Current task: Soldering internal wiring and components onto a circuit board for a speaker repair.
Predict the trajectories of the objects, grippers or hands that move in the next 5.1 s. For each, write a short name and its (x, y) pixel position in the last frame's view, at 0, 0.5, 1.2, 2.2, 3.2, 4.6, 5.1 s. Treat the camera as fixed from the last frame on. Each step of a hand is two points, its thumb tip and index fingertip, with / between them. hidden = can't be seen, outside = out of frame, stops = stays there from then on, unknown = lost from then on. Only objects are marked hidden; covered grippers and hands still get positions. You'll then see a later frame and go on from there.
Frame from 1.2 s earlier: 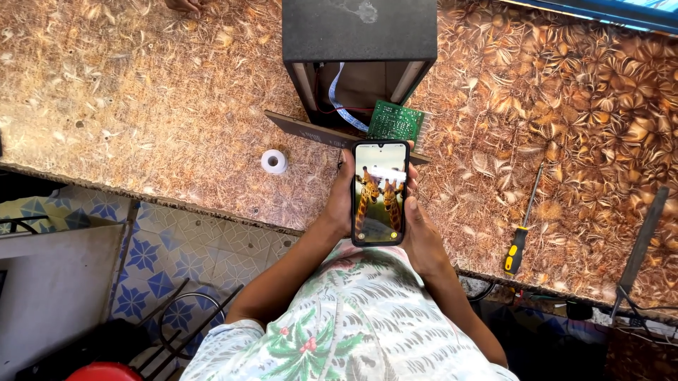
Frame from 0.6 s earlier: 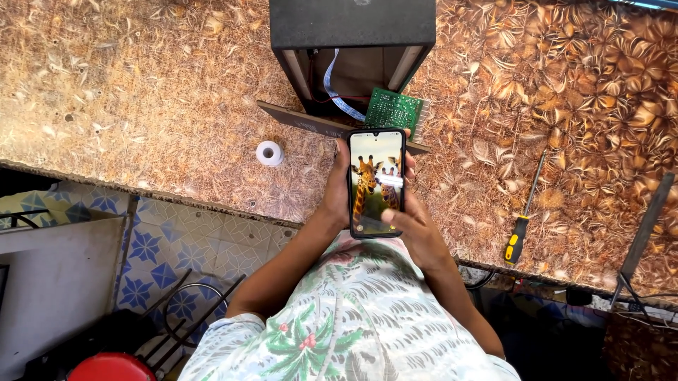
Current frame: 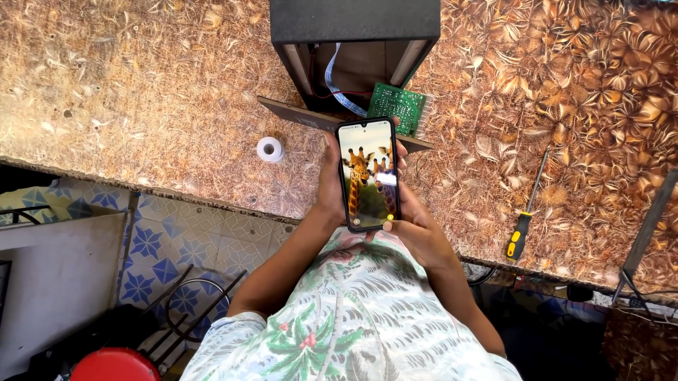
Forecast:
left hand: (326, 136)/(395, 123) (326, 135)/(397, 124) (329, 134)/(399, 124) (334, 138)/(402, 129) stops
right hand: (380, 233)/(372, 182) (385, 237)/(373, 182) (386, 237)/(375, 179) (363, 228)/(376, 181) (370, 216)/(374, 179) (378, 216)/(377, 186) (380, 215)/(379, 182)

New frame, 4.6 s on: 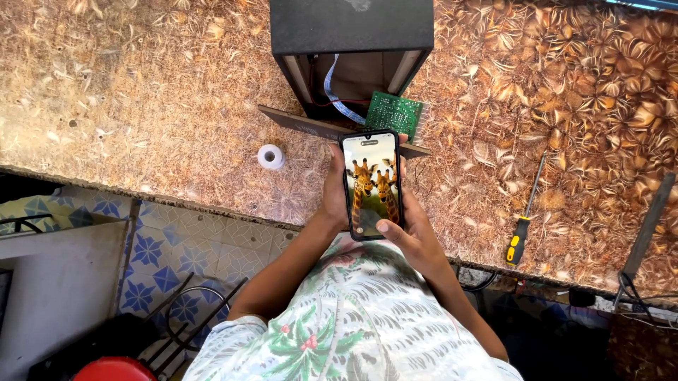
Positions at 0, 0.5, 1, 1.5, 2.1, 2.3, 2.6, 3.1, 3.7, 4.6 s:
black smartphone with giraffe wallpaper: (372, 184) (372, 185) (372, 185) (372, 184) (377, 187) (376, 188) (372, 188) (371, 188) (378, 194) (381, 196)
left hand: (326, 143)/(405, 138) (329, 146)/(402, 137) (328, 145)/(403, 136) (337, 148)/(387, 135) (339, 152)/(406, 144) (339, 147)/(399, 141) (333, 139)/(401, 141) (341, 155)/(395, 138) (359, 145)/(396, 143) (373, 143)/(405, 150)
right hand: (376, 221)/(376, 191) (379, 220)/(377, 188) (380, 221)/(378, 187) (373, 220)/(370, 188) (395, 200)/(378, 181) (375, 203)/(373, 207) (376, 205)/(373, 205) (397, 198)/(378, 196) (407, 178)/(373, 176) (406, 187)/(364, 189)

